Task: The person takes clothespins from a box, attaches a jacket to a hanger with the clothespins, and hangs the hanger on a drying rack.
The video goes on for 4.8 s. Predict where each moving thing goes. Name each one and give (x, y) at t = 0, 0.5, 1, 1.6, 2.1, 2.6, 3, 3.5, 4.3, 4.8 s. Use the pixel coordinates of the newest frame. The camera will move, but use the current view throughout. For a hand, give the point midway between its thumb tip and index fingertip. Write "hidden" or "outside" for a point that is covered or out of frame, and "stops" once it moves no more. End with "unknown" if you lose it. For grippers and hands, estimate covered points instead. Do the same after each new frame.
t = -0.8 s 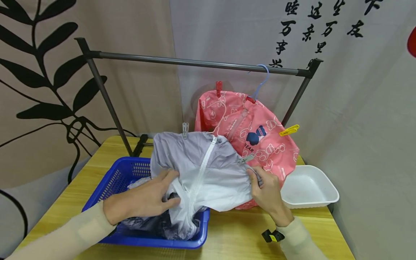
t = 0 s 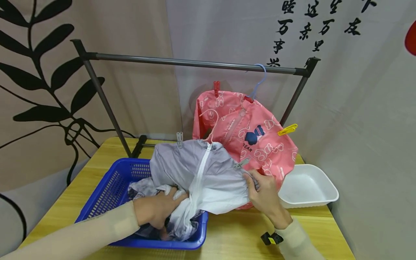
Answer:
gray-white jacket pinned on a pink hanger: (196, 181) (197, 181) (200, 178) (203, 158) (207, 143) (205, 138) (207, 129) stops
left hand: (176, 216) (172, 205) (170, 197) (166, 157) (165, 137) (165, 124) (159, 125) (151, 125) (173, 153) (188, 153)
right hand: (239, 176) (240, 177) (242, 175) (248, 164) (250, 157) (248, 153) (251, 144) (254, 136) stops

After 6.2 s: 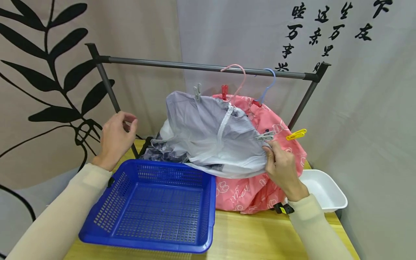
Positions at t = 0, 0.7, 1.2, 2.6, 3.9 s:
left hand: (131, 120) (110, 96) (111, 98) stops
right hand: (260, 147) (259, 148) (257, 147) (241, 136) (251, 150)

